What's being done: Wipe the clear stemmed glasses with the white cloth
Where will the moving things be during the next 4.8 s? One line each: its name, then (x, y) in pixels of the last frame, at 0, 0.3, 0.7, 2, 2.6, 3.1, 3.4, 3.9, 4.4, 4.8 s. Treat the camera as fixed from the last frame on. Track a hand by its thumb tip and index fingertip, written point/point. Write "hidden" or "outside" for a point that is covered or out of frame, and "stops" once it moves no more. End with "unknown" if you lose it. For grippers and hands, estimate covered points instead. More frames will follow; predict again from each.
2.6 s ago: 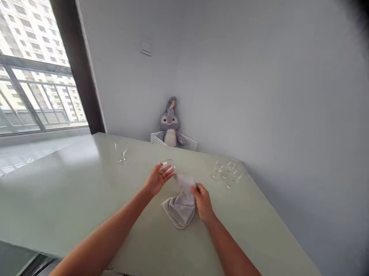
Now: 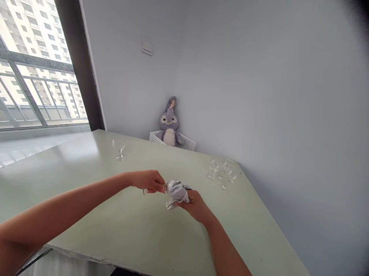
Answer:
white cloth: (178, 194) (195, 177) (183, 186) (173, 198) (180, 193) (187, 185) (179, 194) (175, 199) (189, 187) (184, 180)
clear stemmed glass: (165, 188) (161, 167) (175, 185) (209, 175) (215, 172) (213, 176) stops
clear stemmed glass: (119, 149) (119, 149) (119, 149) (119, 149) (119, 149) (119, 149) (119, 149) (119, 148) (163, 165) (169, 178)
left hand: (166, 192)/(157, 196) (160, 174)/(155, 179) (174, 192)/(167, 192) (212, 183)/(210, 181) (217, 181)/(216, 178) (191, 174)/(191, 169) (132, 158)/(130, 156) (110, 146)/(118, 145) (162, 164)/(164, 160) (173, 182)/(172, 174)
right hand: (177, 202)/(178, 204) (193, 183)/(189, 185) (180, 189)/(177, 180) (173, 211)/(174, 212) (178, 203)/(178, 203) (194, 186)/(191, 193) (185, 186)/(181, 188) (179, 189)/(177, 189) (199, 180)/(191, 180) (187, 185)/(184, 179)

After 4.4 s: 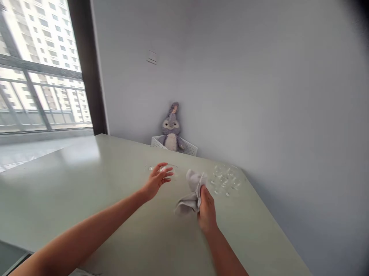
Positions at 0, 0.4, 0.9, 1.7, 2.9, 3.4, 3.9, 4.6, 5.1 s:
white cloth: (191, 194) (187, 187) (183, 205) (178, 199) (182, 195) (187, 196) (188, 200) (176, 182) (184, 185)
clear stemmed glass: (165, 170) (172, 185) (170, 184) (169, 187) (174, 193) (180, 189) (178, 199) (168, 186) (175, 181)
left hand: (165, 169)/(166, 165) (175, 189)/(174, 179) (174, 191)/(174, 181) (174, 189)/(177, 183) (176, 199)/(175, 197) (177, 196)/(179, 191) (178, 198)/(180, 205) (166, 182)/(169, 198) (170, 186)/(170, 187)
right hand: (203, 188)/(193, 187) (190, 192)/(187, 185) (187, 193)/(185, 196) (177, 204)/(173, 191) (180, 204)/(178, 203) (189, 192)/(184, 195) (187, 201)/(186, 203) (178, 190)/(174, 190) (181, 185)/(180, 188)

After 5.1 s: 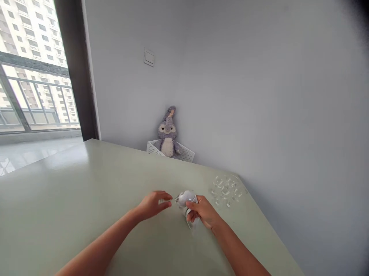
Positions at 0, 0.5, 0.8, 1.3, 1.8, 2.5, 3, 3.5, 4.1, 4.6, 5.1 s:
white cloth: (188, 202) (184, 222) (196, 224) (200, 231) (199, 227) (196, 210) (184, 186) (185, 202) (186, 197) (166, 219) (165, 225)
clear stemmed glass: (179, 200) (172, 222) (187, 219) (187, 235) (186, 225) (183, 214) (183, 188) (188, 183) (171, 192) (161, 173) (208, 206)
left hand: (173, 205)/(173, 204) (173, 214)/(170, 230) (186, 228)/(187, 217) (185, 232)/(183, 241) (183, 225)/(176, 235) (171, 214)/(167, 224) (176, 195)/(175, 199) (180, 194)/(182, 191) (178, 189)/(172, 186) (167, 172)/(160, 168) (194, 217)/(195, 196)
right hand: (185, 203)/(183, 206) (184, 241)/(184, 241) (194, 226)/(193, 230) (199, 253)/(197, 253) (197, 243)/(195, 245) (189, 233)/(184, 214) (200, 186)/(186, 181) (186, 194)/(181, 196) (184, 210)/(179, 201) (166, 245)/(164, 224) (202, 213)/(197, 213)

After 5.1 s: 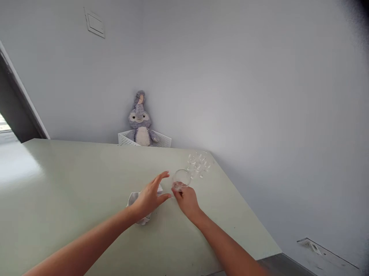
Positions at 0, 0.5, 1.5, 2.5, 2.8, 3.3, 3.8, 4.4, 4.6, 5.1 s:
white cloth: (140, 209) (149, 203) (158, 216) (161, 229) (155, 236) (153, 231) stops
clear stemmed glass: (191, 169) (191, 169) (191, 169) (191, 169) (191, 169) (192, 170) (180, 169) (89, 166) (79, 164) (81, 162)
clear stemmed glass: (181, 182) (204, 174) (202, 176) (202, 176) (202, 176) (204, 173) (205, 177) (141, 167) (120, 166) (103, 161)
left hand: (167, 194)/(168, 176) (152, 201)/(154, 193) (154, 202)/(154, 205) (139, 237)/(148, 226) (145, 234)/(149, 230) (190, 179)/(190, 172) (180, 178)/(180, 176) (95, 170)/(96, 169) (86, 168)/(89, 168) (87, 171)/(86, 165)
right hand: (176, 189)/(173, 190) (202, 183)/(201, 184) (174, 202)/(168, 198) (187, 244)/(182, 244) (202, 200)/(200, 196) (201, 183)/(201, 179) (199, 185)/(199, 182) (137, 177)/(137, 176) (116, 174)/(117, 173) (110, 170)/(109, 165)

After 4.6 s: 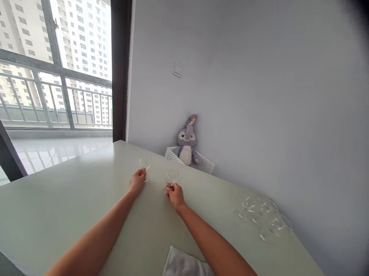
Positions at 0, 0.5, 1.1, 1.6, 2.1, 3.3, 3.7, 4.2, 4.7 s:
clear stemmed glass: (171, 180) (159, 170) stops
clear stemmed glass: (247, 209) (247, 209) (250, 212) (224, 203) (170, 183) (140, 177) (141, 176) (143, 177) (144, 175)
clear stemmed glass: (274, 227) (274, 227) (274, 227) (274, 227) (274, 227) (276, 228) (232, 216) (165, 184) (154, 178)
left hand: (147, 173)/(147, 172) (145, 174)/(145, 169) (148, 175)/(148, 170) (148, 176)/(149, 171) (144, 174)/(144, 168) (129, 177)/(127, 172) (142, 188)/(138, 179) (142, 184)/(143, 183) (141, 184)/(143, 177)
right hand: (167, 187)/(167, 186) (163, 181)/(162, 176) (244, 217)/(250, 221) (219, 203)/(222, 203) (166, 192)/(166, 189) (266, 231)/(269, 231) (223, 222)/(224, 218) (161, 193)/(161, 190) (152, 186)/(153, 182)

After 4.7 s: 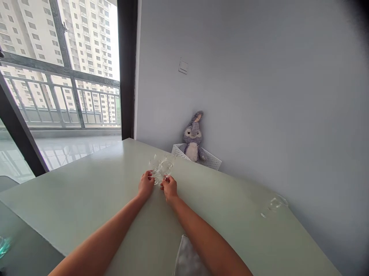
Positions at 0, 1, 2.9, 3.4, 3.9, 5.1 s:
white cloth: (189, 261) (189, 261) (179, 210) (244, 198) (260, 261) (268, 243)
clear stemmed glass: (273, 206) (260, 204) (155, 181) stops
left hand: (153, 178)/(154, 172) (144, 177)/(141, 172) unknown
right hand: (163, 180)/(163, 177) (250, 206)/(252, 205) (196, 224)/(190, 210) (251, 196)/(249, 191) (271, 265)/(266, 247) (269, 254)/(269, 238)

